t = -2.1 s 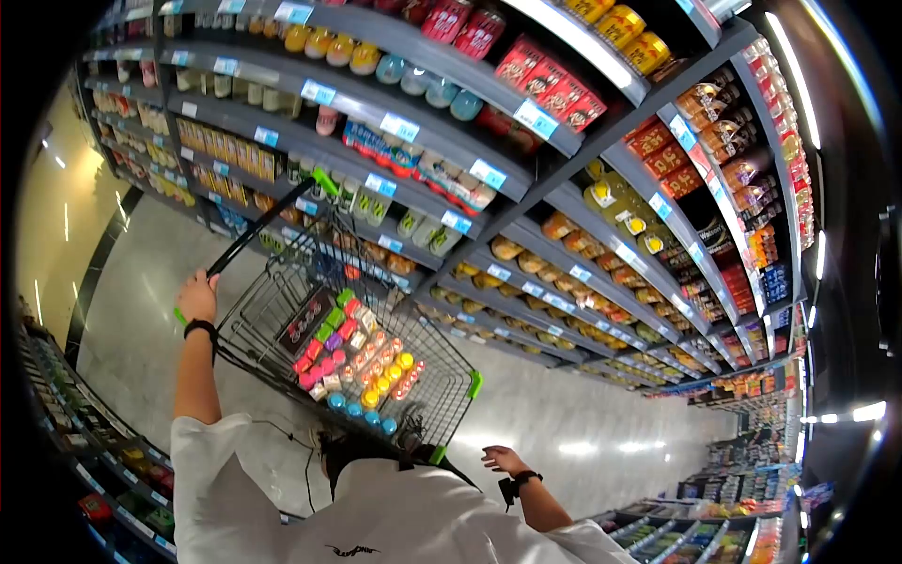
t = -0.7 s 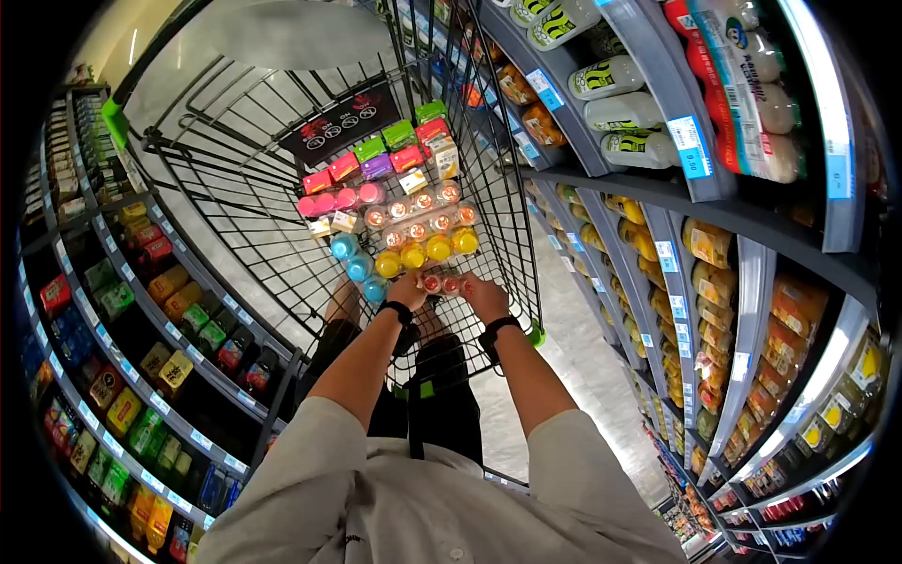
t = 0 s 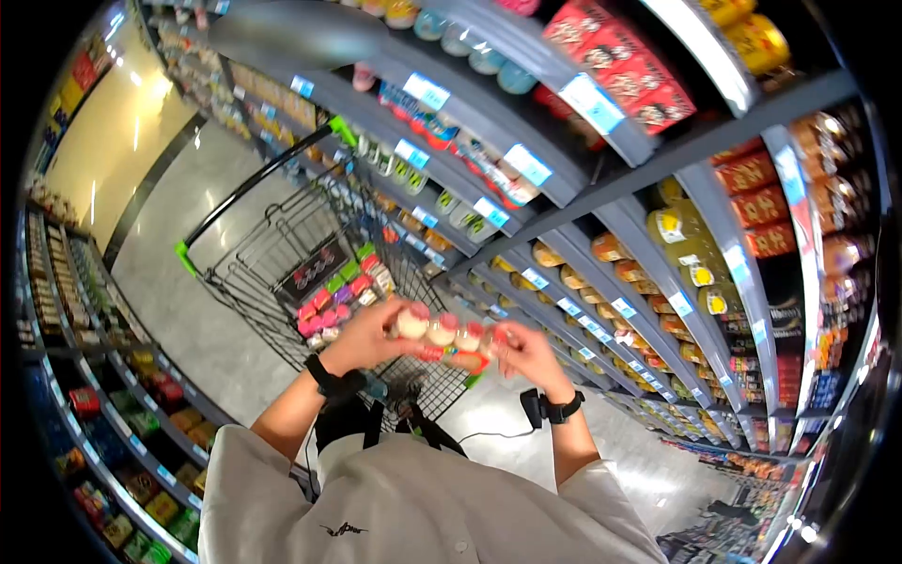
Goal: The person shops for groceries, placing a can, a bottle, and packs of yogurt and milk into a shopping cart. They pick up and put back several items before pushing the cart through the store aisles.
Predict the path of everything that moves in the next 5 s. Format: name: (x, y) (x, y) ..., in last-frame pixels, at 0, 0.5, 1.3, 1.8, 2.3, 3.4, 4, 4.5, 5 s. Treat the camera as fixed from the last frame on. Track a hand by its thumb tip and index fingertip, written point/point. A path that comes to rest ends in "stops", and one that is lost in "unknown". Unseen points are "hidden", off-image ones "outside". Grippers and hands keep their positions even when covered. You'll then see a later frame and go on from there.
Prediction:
red-capped yogurt drink pack: (451, 337) (538, 216) (564, 128) (568, 136) (566, 129) stops
blue bottle pack: (353, 368) (353, 368) (353, 368) (353, 368) (353, 368) (371, 367) (387, 320) (381, 262) (400, 152)
left hand: (421, 345)/(418, 310) (512, 257)/(508, 221) (528, 109)/(527, 79) (546, 111)/(535, 98) (350, 285)/(350, 280) (347, 327)/(343, 328) (381, 270)/(421, 306) (351, 247)/(377, 207) (332, 113)/(349, 86)
right hand: (491, 343)/(488, 328) (519, 249)/(518, 202) (564, 185)/(611, 161) (477, 297)/(474, 287) (406, 371)/(404, 370) (385, 377)/(392, 380) (460, 356)/(458, 316) (445, 330)/(434, 283) (480, 190)/(470, 177)

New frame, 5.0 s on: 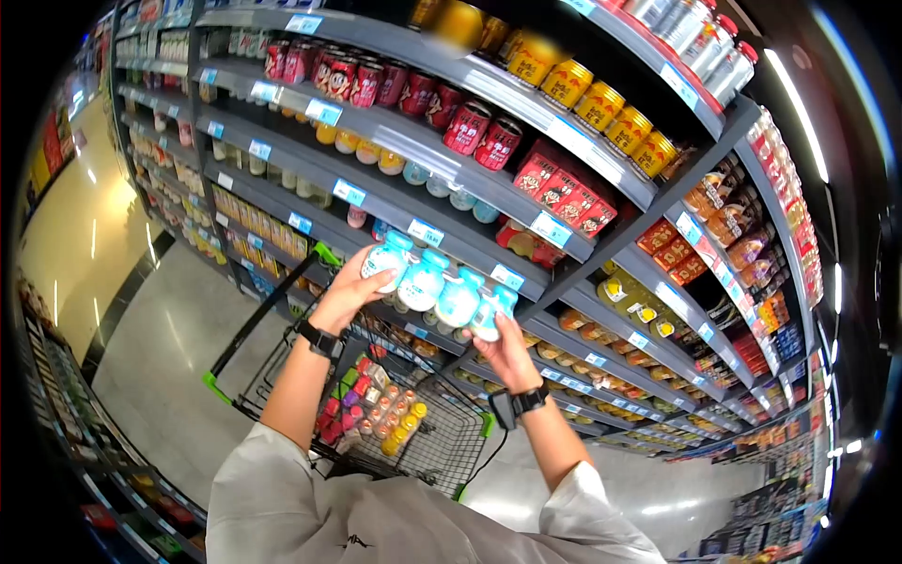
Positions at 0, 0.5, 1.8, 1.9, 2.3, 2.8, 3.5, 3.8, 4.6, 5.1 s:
shopping cart: (359, 395) (359, 395) (339, 387) (339, 393) (343, 421) (314, 434) (248, 368) (242, 354) (248, 327) (248, 327)
blue bottle pack: (438, 289) (452, 204) stops
yellow bottle pack: (403, 429) (403, 429) (403, 429) (403, 429) (403, 429) (403, 429) (403, 429) (403, 429) (314, 405) (313, 402)
left hand: (395, 267)/(391, 241) (422, 183)/(409, 166) (240, 347)/(228, 350) (238, 351)/(226, 354) (214, 396)/(203, 406) (185, 427)/(178, 433) (152, 313)/(145, 321) (150, 296)/(144, 305) (144, 282)/(134, 283) (146, 276)/(138, 276)
right hand: (499, 307)/(485, 298) (483, 217)/(494, 225) (486, 528)/(488, 528) (477, 492)/(474, 494) (448, 490)/(442, 489) (433, 521)/(429, 518) (370, 522)/(373, 520) (369, 485)/(371, 482) (301, 388)/(304, 375) (299, 383)/(302, 380)

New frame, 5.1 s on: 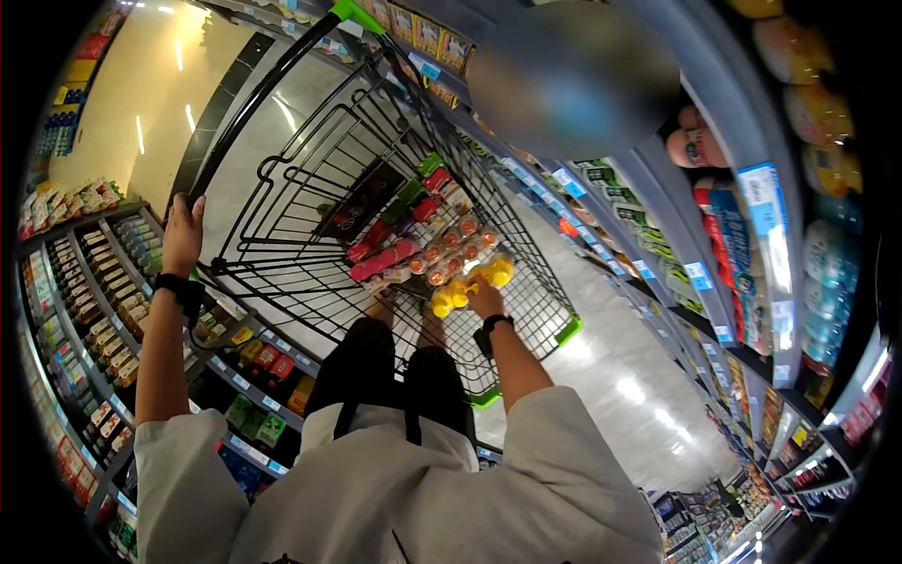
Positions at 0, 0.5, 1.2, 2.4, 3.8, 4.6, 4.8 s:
shopping cart: (402, 226) (402, 226) (402, 226) (402, 226) (360, 218) (347, 168) (349, 179)
yellow bottle pack: (471, 286) (498, 367) (701, 278) (800, 110) stops
left hand: (199, 194)/(186, 193) (432, 342)/(442, 273) (819, 300)/(725, 15) unknown
right hand: (468, 289)/(471, 281) (504, 405)/(500, 391) (683, 393)/(714, 345) (561, 350)/(565, 333) (418, 409)/(425, 399) (452, 302)/(451, 299) (399, 243)/(402, 248)

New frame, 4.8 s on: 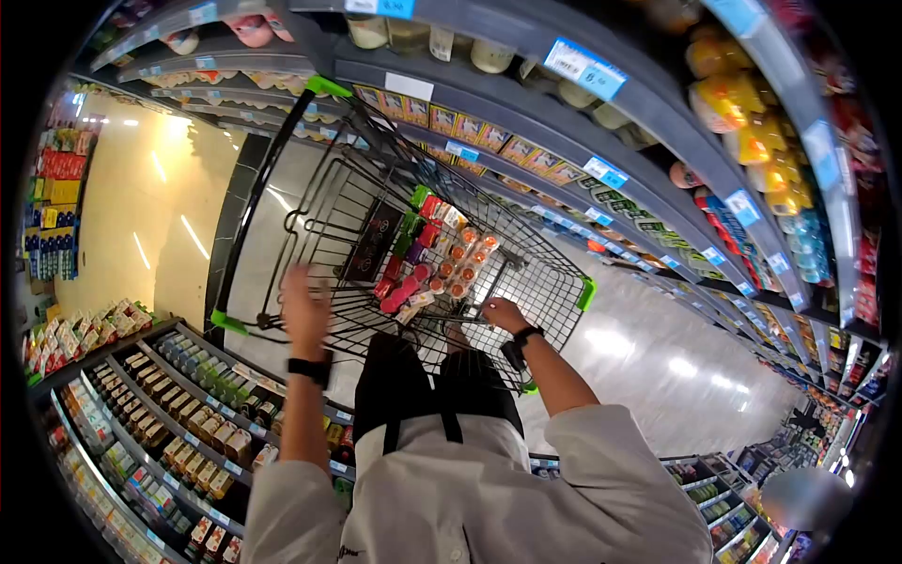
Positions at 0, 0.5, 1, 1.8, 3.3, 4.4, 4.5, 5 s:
orange-capped white bottle pack: (472, 266) (474, 265) (488, 317) (600, 158) hidden hidden hidden (606, 0)
orange-capped white bottle pack: (454, 259) (454, 259) (454, 259) (454, 259) (454, 259) (467, 267) (469, 270) (429, 357)
left hand: (325, 285)/(312, 264) (466, 297)/(461, 290) (468, 362)/(469, 324) (508, 218)/(573, 76) (442, 269)/(448, 257) (452, 302)/(447, 292) (453, 303)/(447, 292) (418, 362)/(436, 333)
right hand: (483, 304)/(484, 307) (462, 270)/(470, 280) (480, 316)/(493, 338) (634, 199)/(693, 149) (470, 292)/(472, 286) (463, 264)/(469, 266) (465, 274)/(469, 274) (449, 393)/(456, 384)

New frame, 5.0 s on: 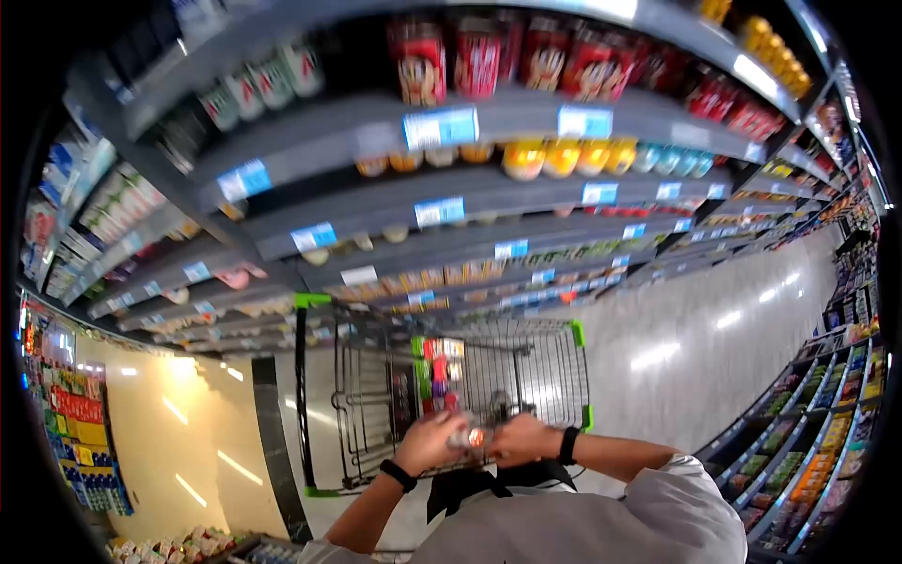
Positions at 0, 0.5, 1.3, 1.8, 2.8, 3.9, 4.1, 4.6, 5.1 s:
shopping cart: (441, 391) (441, 391) (441, 391) (441, 391) (432, 400) (368, 419) (360, 419) (355, 406) (343, 406)
orange-capped white bottle pack: (471, 439) (469, 383) (426, 171) (434, 170) (409, 173) stops
left hand: (465, 445)/(464, 419) (445, 413)/(429, 380) (385, 188)/(357, 166) (384, 181)/(357, 163) (314, 475)/(313, 481) (243, 492)/(238, 497) (241, 493)/(235, 497) (241, 491)/(238, 495) (229, 479)/(230, 485)
right hand: (499, 454)/(501, 446) (533, 354)/(512, 331) (485, 168)/(500, 140) (503, 206)/(509, 165) (525, 429)/(524, 422) (444, 458)/(449, 456) (444, 477)/(448, 474) (434, 457)/(441, 455) (431, 449)/(439, 444)

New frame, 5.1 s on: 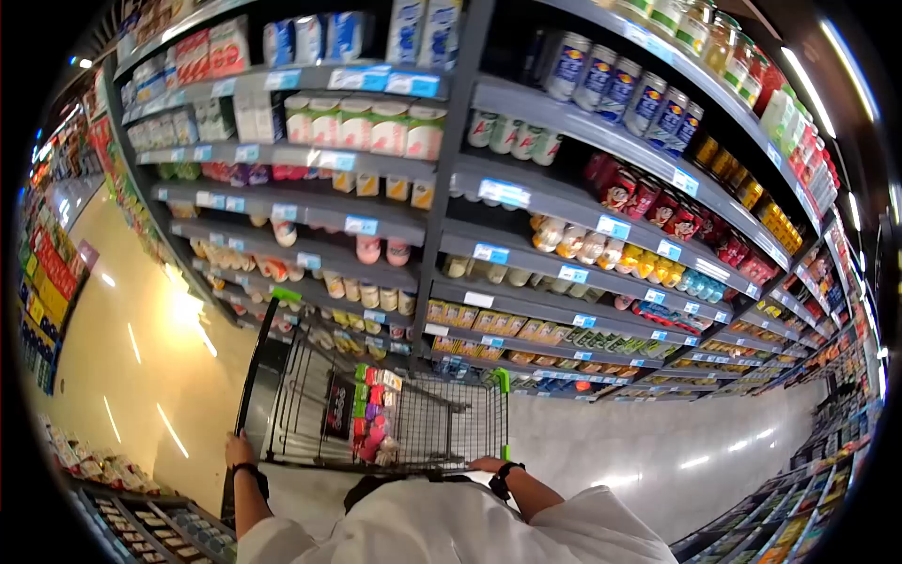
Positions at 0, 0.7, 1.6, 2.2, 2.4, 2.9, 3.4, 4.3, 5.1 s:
shopping cart: (378, 409) (356, 402) stops
banana milk carton: (510, 446) (510, 446) (361, 450) (345, 392) (349, 350) (384, 225) (405, 198) hidden (439, 192)
pink bottle pack: (372, 439) (372, 439) (372, 439) (372, 439) (372, 439) (372, 439) (372, 439) (350, 434) (354, 412)
left hand: (242, 426)/(235, 433) (229, 404)/(223, 412) (227, 403)/(207, 382) (318, 388)/(314, 347) (336, 343)/(340, 306) (386, 216)/(393, 203) (419, 200)/(419, 188) (346, 449)/(345, 452) (351, 411)/(361, 386)
right hand: (468, 461)/(470, 463) (442, 471)/(442, 472) (358, 448)/(357, 437) (344, 386)/(346, 383) (334, 321)/(338, 318) (396, 265)/(410, 243) (417, 267)/(426, 250) (353, 442)/(356, 446) (360, 407)/(362, 405)

